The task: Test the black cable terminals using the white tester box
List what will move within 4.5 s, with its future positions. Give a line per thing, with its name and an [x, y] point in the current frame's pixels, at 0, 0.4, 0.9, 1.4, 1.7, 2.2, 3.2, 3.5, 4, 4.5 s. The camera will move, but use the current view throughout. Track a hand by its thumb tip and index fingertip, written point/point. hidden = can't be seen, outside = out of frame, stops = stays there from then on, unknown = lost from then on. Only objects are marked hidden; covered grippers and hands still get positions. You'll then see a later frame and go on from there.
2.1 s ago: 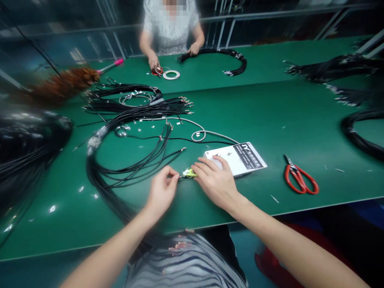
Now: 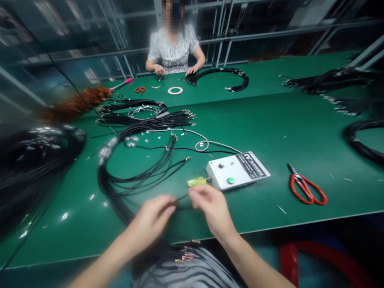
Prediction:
black cable: [179, 199] [158, 159] hidden hidden hidden hidden hidden hidden hidden hidden
black cable: hidden hidden [181, 241] [193, 214] [189, 208] [187, 208] [185, 206] [185, 203] [183, 191] [185, 185]
left hand: [174, 206]/[177, 204] [157, 162]/[154, 164] [177, 234]/[176, 239] [191, 213]/[194, 222] [188, 207]/[190, 215] [187, 209]/[190, 203] [187, 200]/[183, 205] [185, 197]/[181, 205] [183, 191]/[183, 197] [186, 183]/[183, 188]
right hand: [189, 190]/[190, 192] [194, 205]/[191, 203] [201, 207]/[199, 209] [199, 209]/[197, 212] [198, 204]/[194, 208] [193, 206]/[192, 210] [187, 206]/[191, 213] [192, 204]/[193, 199] [202, 188]/[198, 183] [201, 178]/[199, 180]

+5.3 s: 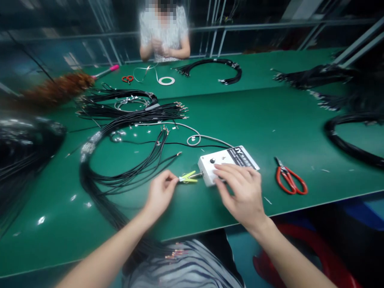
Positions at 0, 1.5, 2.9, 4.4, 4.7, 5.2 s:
black cable: [178, 180] [174, 188] [178, 182] hidden hidden hidden
black cable: hidden hidden hidden hidden [167, 243] [179, 205]
left hand: [179, 178]/[176, 184] [176, 186]/[171, 192] [179, 180]/[177, 186] [157, 193]/[156, 190] [164, 236]/[164, 246] [178, 206]/[183, 214]
right hand: [215, 180]/[212, 174] [191, 180]/[190, 182] [228, 184]/[223, 181] [212, 202]/[208, 197] [197, 210]/[191, 205] [184, 203]/[183, 204]

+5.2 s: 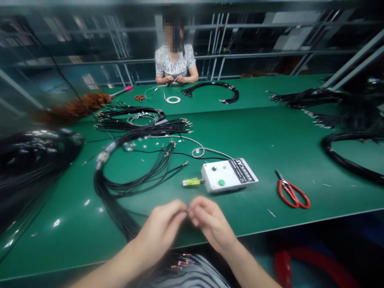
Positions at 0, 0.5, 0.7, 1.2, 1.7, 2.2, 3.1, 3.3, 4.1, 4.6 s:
black cable: [187, 210] [185, 205] [185, 204] [183, 203] [182, 204] [180, 203] [181, 199] [181, 202] [178, 185] [179, 184]
left hand: [186, 212]/[190, 220] [184, 207]/[186, 214] [184, 207]/[186, 213] [183, 205]/[183, 211] [182, 206]/[182, 212] [183, 205]/[181, 207] [180, 197]/[179, 202] [181, 200]/[181, 206] [178, 185]/[177, 189] [178, 184]/[179, 188]
right hand: [191, 208]/[190, 210] [192, 201]/[191, 203] [187, 202]/[188, 205] [188, 201]/[186, 202] [184, 204]/[183, 206] [182, 201]/[180, 204] [191, 203]/[189, 195] [184, 203]/[184, 203] [194, 183]/[192, 177] [196, 178]/[193, 180]

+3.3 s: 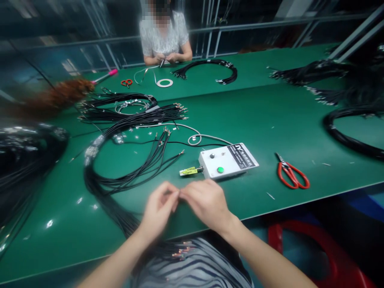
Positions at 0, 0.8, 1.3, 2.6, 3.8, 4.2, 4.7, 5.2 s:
black cable: [179, 194] [175, 176] [176, 174] [177, 174] [170, 182] hidden hidden hidden
black cable: hidden hidden hidden hidden hidden hidden [182, 223] [182, 201]
left hand: [178, 191]/[179, 197] [175, 175]/[174, 180] [174, 174]/[176, 178] [176, 173]/[177, 178] [168, 184]/[167, 186] [169, 188]/[167, 187] [181, 224]/[182, 230] [180, 200]/[185, 204]
right hand: [181, 195]/[182, 194] [192, 172]/[189, 167] [193, 167]/[190, 169] [191, 171]/[189, 167] [205, 201]/[199, 197] [206, 199]/[200, 195] [204, 199]/[199, 196] [185, 192]/[187, 193]

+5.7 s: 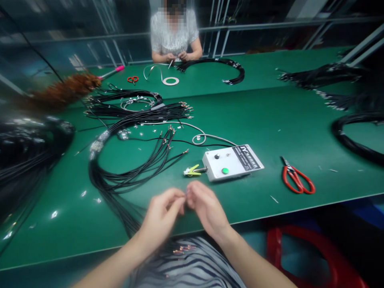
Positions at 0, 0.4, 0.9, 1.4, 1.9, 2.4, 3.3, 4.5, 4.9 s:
black cable: [185, 196] [185, 193] [183, 192] [184, 191] [182, 184] [181, 173] [183, 173] [174, 160] [174, 160]
black cable: hidden hidden hidden hidden hidden hidden hidden [186, 227] [195, 210]
left hand: [185, 198]/[187, 204] [185, 196]/[186, 199] [183, 194]/[186, 187] [182, 186]/[179, 190] [181, 182]/[180, 186] [182, 171]/[179, 175] [184, 171]/[181, 174] [181, 225]/[186, 231] [193, 210]/[198, 220]
right hand: [192, 186]/[188, 190] [190, 194]/[188, 192] [185, 190]/[186, 195] [194, 191]/[192, 192] [193, 180]/[194, 177] [197, 168]/[195, 171] [233, 185]/[229, 184] [208, 208]/[202, 208] [202, 205]/[198, 209]

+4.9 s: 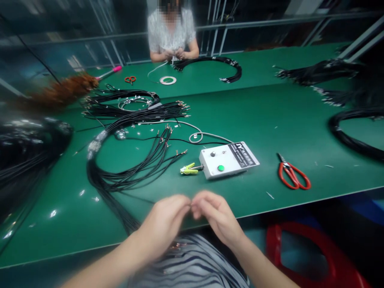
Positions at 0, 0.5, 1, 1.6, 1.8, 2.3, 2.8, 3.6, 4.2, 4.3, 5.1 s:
black cable: [190, 206] [188, 198] [190, 206] [183, 199] [183, 199] [185, 200] [185, 202] [186, 201] [185, 201] [184, 199] [181, 193]
left hand: [188, 206]/[193, 216] [187, 200]/[189, 209] [182, 206]/[191, 211] [178, 199]/[184, 188] [178, 200]/[185, 192] [182, 204]/[191, 196] [193, 203]/[194, 201] [193, 205]/[192, 206] [182, 200]/[185, 205] [182, 197]/[184, 202] [177, 190]/[178, 196]
right hand: [197, 201]/[193, 205] [196, 198]/[191, 197] [194, 209]/[194, 211] [187, 198]/[186, 204] [191, 193]/[187, 199] [188, 201]/[187, 205] [188, 202]/[188, 207] [188, 201]/[189, 207] [193, 199]/[193, 204] [192, 198]/[192, 202] [185, 193]/[186, 190]

